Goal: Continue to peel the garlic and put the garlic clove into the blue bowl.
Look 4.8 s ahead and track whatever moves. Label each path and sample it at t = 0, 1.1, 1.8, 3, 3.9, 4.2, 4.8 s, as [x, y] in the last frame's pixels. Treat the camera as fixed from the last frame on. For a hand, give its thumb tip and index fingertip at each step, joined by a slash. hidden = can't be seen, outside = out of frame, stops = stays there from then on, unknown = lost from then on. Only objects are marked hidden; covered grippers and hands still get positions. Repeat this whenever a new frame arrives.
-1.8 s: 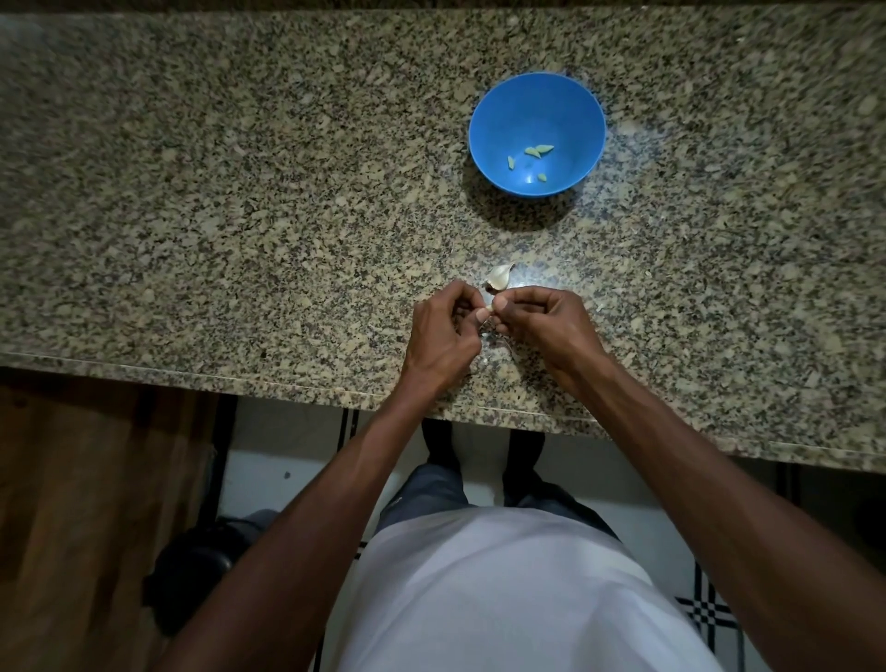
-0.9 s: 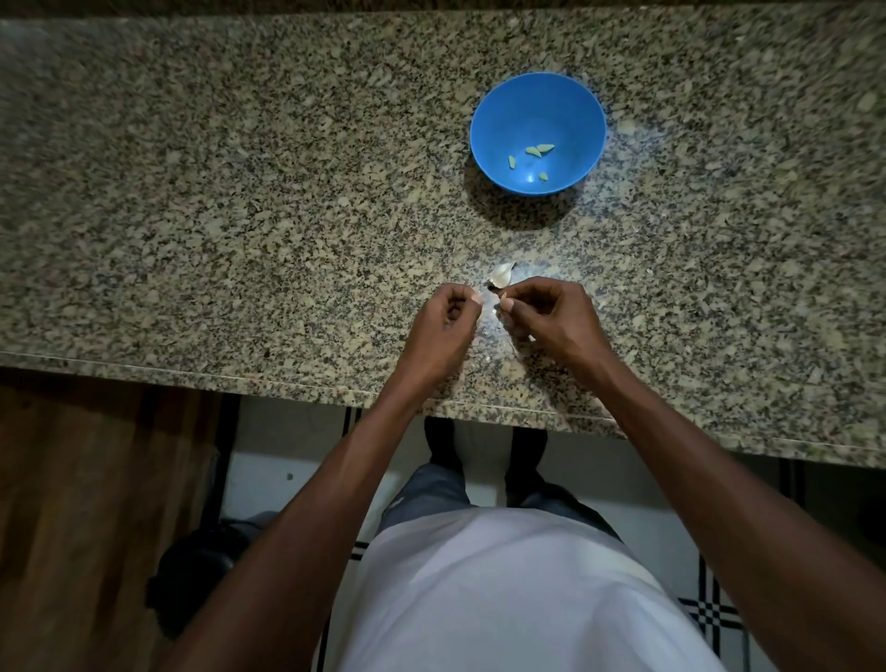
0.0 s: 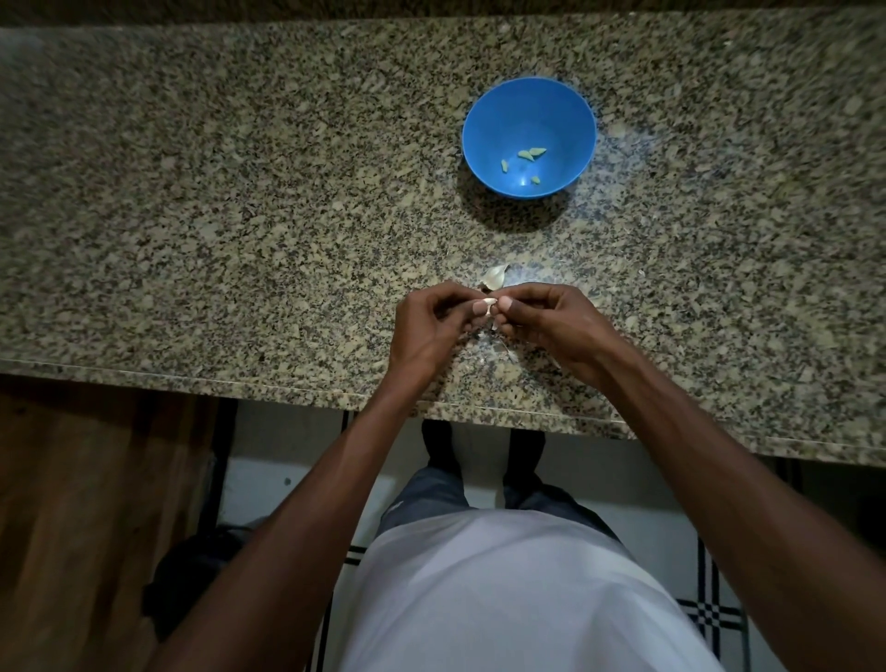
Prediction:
small garlic clove: [490, 302] [481, 310] [478, 304] [484, 298] [491, 312] [494, 308] [535, 292]
left hand: [480, 304]/[480, 300] [465, 309]/[473, 306] [476, 303]/[468, 303] [475, 304]/[472, 305] [480, 313]/[475, 296] [486, 307]/[483, 303] [444, 301]/[448, 293]
right hand: [504, 307]/[495, 303] [487, 310]/[485, 307] [484, 303]/[483, 303] [490, 305]/[487, 296] [501, 314]/[492, 310] [503, 310]/[496, 310] [549, 287]/[545, 277]

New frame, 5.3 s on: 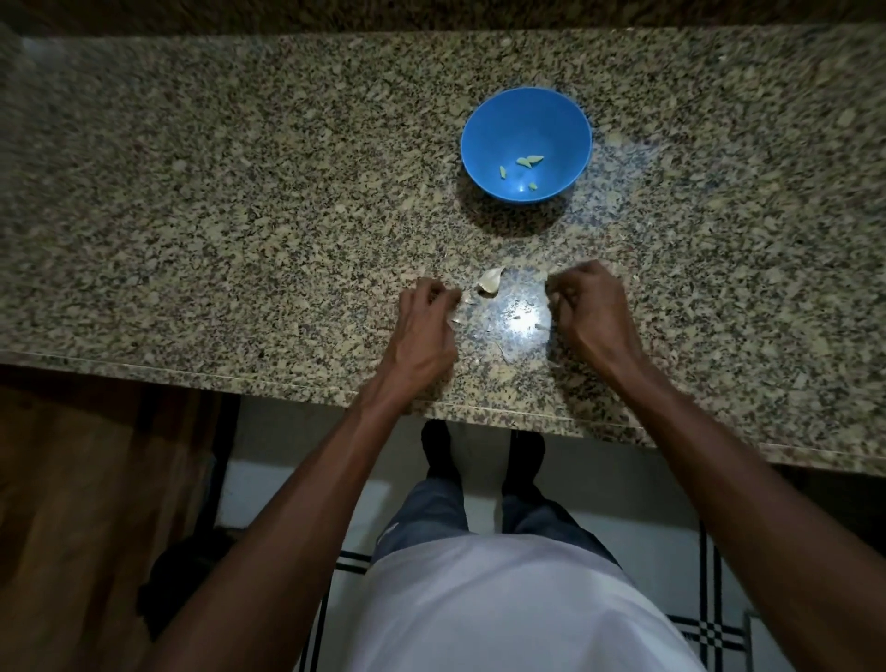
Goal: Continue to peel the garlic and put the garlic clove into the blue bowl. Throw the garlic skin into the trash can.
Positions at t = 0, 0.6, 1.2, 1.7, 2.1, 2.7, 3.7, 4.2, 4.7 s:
bunch of garlic skins: [518, 319] [486, 320] [469, 335] [469, 345] [464, 349] [467, 351] [474, 336] [341, 354] [32, 632]
left hand: [440, 323]/[460, 297] [437, 295]/[465, 260] [436, 341]/[472, 314] [439, 346]/[469, 323] [462, 363]/[461, 322] [445, 343]/[457, 312] [464, 330]/[465, 338] [344, 357]/[350, 354] [61, 660]/[66, 654]
right hand: [566, 294]/[555, 295] [512, 298]/[508, 298] [484, 348]/[477, 315] [502, 355]/[496, 326] [481, 355]/[488, 327] [504, 345]/[491, 338] [490, 338]/[488, 355] [353, 354]/[347, 362] [56, 626]/[64, 630]

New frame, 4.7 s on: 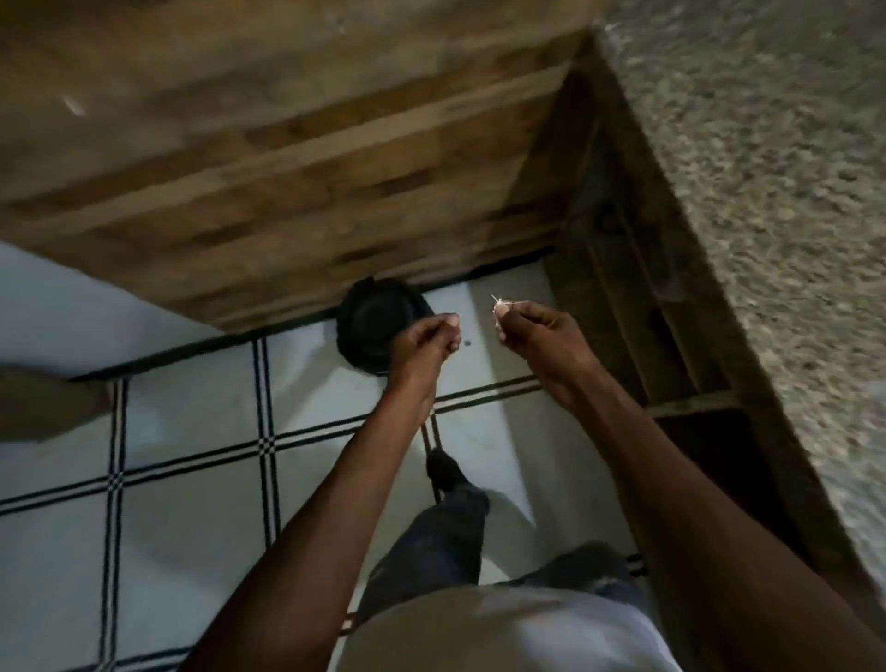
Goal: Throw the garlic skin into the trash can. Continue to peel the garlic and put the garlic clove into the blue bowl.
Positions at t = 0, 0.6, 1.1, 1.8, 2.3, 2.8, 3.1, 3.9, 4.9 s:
bunch of garlic skins: [497, 302] [345, 294] [359, 313] hidden hidden hidden hidden hidden hidden
left hand: [459, 326]/[460, 325] [306, 328]/[309, 329] [349, 336]/[349, 333] [366, 328]/[373, 332] [426, 280]/[435, 281] outside outside outside outside
right hand: [500, 316]/[493, 320] [346, 304]/[341, 307] [360, 317]/[360, 319] [373, 330]/[375, 329] [480, 260]/[495, 255] outside outside outside outside

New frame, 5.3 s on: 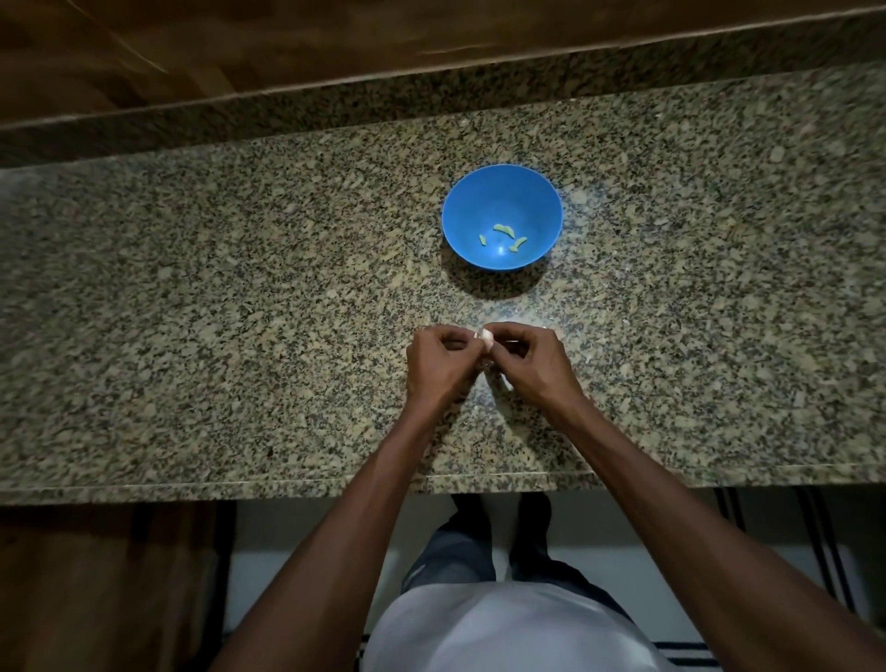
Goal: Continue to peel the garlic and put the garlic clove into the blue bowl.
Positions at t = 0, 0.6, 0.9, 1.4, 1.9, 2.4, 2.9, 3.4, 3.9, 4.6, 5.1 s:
partial garlic bulb: [485, 339] [476, 321] stops
garlic clove: hidden [475, 337] [500, 346] [500, 351] [501, 355] [502, 359] [498, 370] [493, 371] [489, 370] [495, 367] [497, 365]
left hand: [486, 337]/[476, 341] [470, 345]/[461, 341] [504, 360]/[500, 357] [486, 376]/[454, 338] [485, 376]/[454, 338] [486, 374]/[462, 345] [486, 369]/[494, 354] [469, 372]/[483, 377] [477, 378]/[490, 381] [484, 374]/[492, 379] [483, 366]/[489, 351]
right hand: [484, 336]/[483, 330] [500, 323]/[501, 319] [505, 341]/[500, 343] [520, 347]/[528, 359] [501, 351]/[518, 361] [505, 355]/[507, 354] [503, 370]/[504, 372] [500, 368]/[498, 366] [506, 368]/[497, 370] [509, 363]/[504, 360] [499, 366]/[502, 367]

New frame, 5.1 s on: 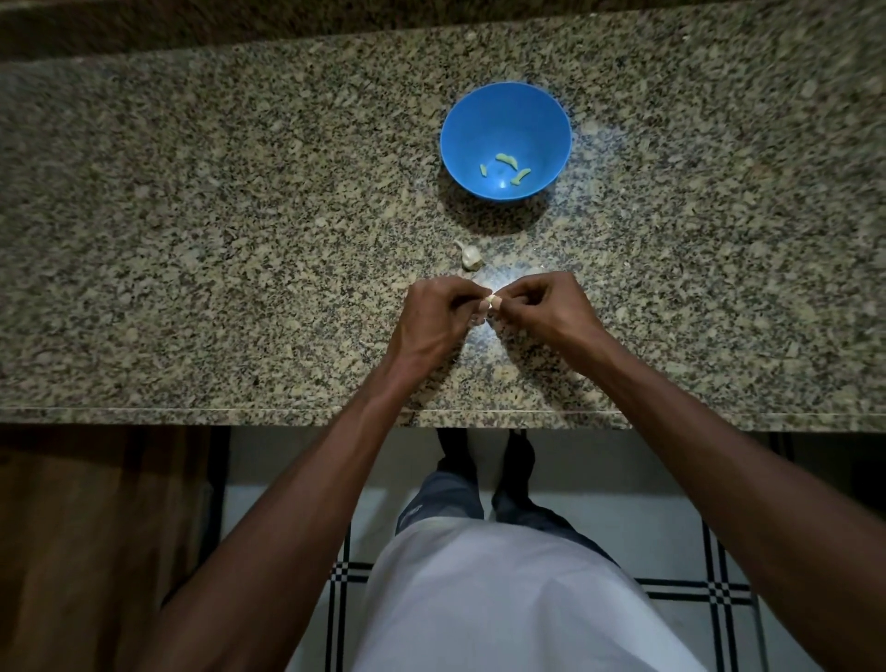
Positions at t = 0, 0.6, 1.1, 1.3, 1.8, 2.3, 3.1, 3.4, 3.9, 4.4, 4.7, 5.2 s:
left hand: [476, 302]/[483, 287] [484, 287]/[484, 290] [482, 299]/[473, 281] [493, 295]/[484, 293] [473, 317]/[491, 308] [470, 303]/[478, 291] [480, 295]/[476, 291] [475, 295]/[474, 282] [470, 292]/[468, 270] [459, 294]/[458, 285] [487, 304]/[480, 280] [480, 310]/[477, 303]
right hand: [493, 302]/[496, 303] [494, 297]/[496, 298] [497, 295]/[496, 290] [490, 294]/[495, 293] [497, 297]/[491, 295] [509, 290]/[500, 280] [492, 290]/[491, 285] [490, 293]/[488, 288] [487, 286]/[488, 286] [503, 297]/[498, 289] [498, 300]/[493, 292] [493, 300]/[493, 291]

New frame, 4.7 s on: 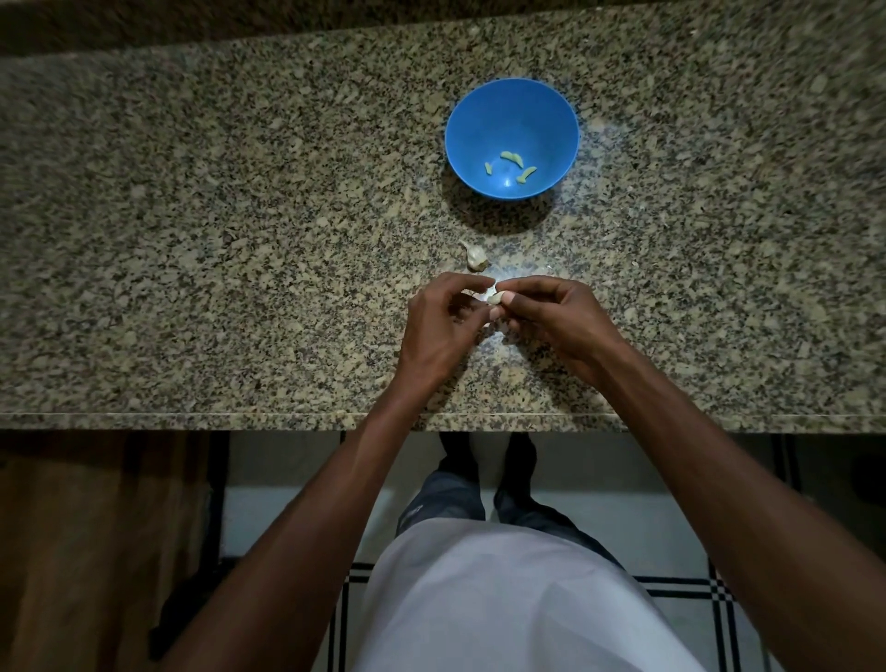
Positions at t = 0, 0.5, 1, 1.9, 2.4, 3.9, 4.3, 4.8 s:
garlic clove: [496, 298] [494, 304] [492, 299] [492, 297] [488, 305] [497, 303] [552, 254] [564, 246]
left hand: [494, 305]/[487, 281] [487, 312]/[484, 305] [480, 291]/[481, 291] [478, 299]/[478, 272] [466, 300]/[475, 297] [470, 308]/[462, 307] [457, 313]/[461, 305] [448, 309]/[471, 278]
right hand: [506, 301]/[500, 293] [500, 302]/[500, 292] [496, 304]/[500, 284] [499, 305]/[499, 297] [494, 308]/[495, 299] [503, 306]/[506, 298] [555, 257]/[553, 243] [575, 274]/[569, 268]

